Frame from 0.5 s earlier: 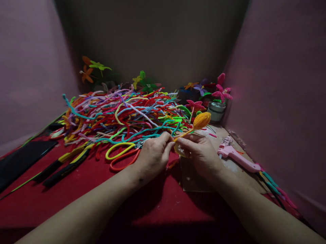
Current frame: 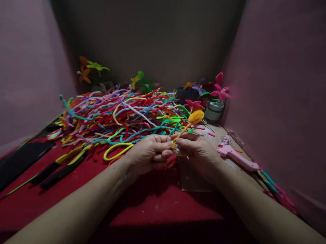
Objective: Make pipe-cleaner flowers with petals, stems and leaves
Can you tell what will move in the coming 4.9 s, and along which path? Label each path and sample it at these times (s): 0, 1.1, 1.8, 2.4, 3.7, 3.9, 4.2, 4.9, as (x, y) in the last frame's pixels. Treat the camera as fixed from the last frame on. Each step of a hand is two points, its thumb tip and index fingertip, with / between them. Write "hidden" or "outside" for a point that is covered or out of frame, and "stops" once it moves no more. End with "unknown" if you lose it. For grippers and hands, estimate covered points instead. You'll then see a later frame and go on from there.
orange pipe-cleaner flower bud with stem: (193, 121) (199, 124) (200, 128) (199, 128) (195, 124) (197, 123) (197, 123) (198, 120)
left hand: (175, 148)/(172, 150) (177, 140)/(175, 147) (172, 146)/(173, 145) (172, 142)/(171, 146) (174, 139)/(170, 146) (175, 139)/(170, 146) (174, 139)/(171, 147) (173, 136)/(167, 138)
right hand: (176, 141)/(174, 138) (178, 140)/(176, 140) (177, 139)/(175, 140) (177, 146)/(176, 146) (177, 140)/(175, 141) (178, 140)/(175, 138) (176, 142)/(173, 137) (179, 137)/(179, 138)

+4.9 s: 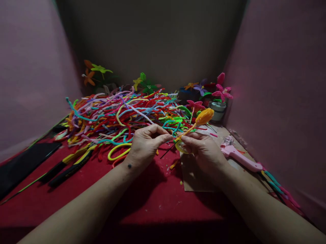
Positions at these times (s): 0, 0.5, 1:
left hand: (175, 136)/(170, 138) (175, 137)/(163, 139) (173, 137)/(168, 139)

